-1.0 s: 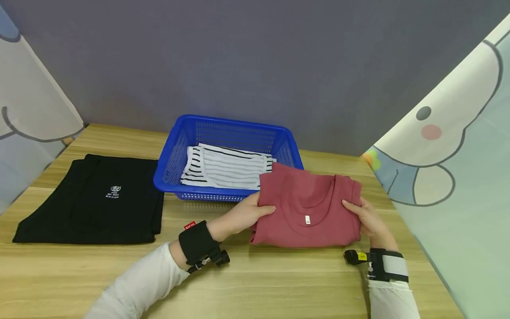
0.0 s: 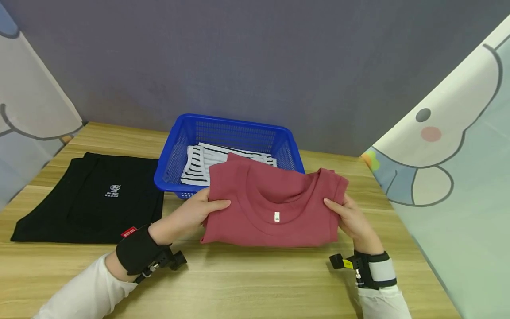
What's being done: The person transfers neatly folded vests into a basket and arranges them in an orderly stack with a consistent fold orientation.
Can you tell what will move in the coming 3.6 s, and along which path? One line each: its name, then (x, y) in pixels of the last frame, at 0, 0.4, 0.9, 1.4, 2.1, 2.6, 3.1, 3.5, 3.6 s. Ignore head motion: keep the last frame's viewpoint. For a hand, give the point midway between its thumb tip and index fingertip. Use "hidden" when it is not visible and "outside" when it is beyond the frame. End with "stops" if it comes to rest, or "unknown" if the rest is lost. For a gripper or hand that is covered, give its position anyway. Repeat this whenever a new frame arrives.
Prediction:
folded pinkish-red vest: (275, 205) (251, 203) (238, 205) (238, 206) (239, 210) (236, 215) (224, 213) (228, 201) (231, 196)
left hand: (230, 201) (203, 198) (188, 200) (190, 200) (193, 201) (186, 202) (168, 201) (176, 185) (179, 180)
right hand: (325, 196) (305, 196) (291, 197) (292, 198) (291, 197) (290, 199) (283, 198) (285, 187) (286, 184)

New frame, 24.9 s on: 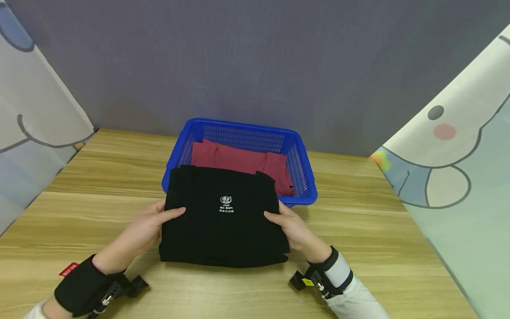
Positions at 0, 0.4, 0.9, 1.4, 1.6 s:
folded black vest with white logo: (224, 217) (235, 219) (241, 220) stops
left hand: (182, 210) (197, 207) (207, 206) (207, 204) (205, 200)
right hand: (262, 206) (273, 208) (278, 211) (279, 207) (280, 205)

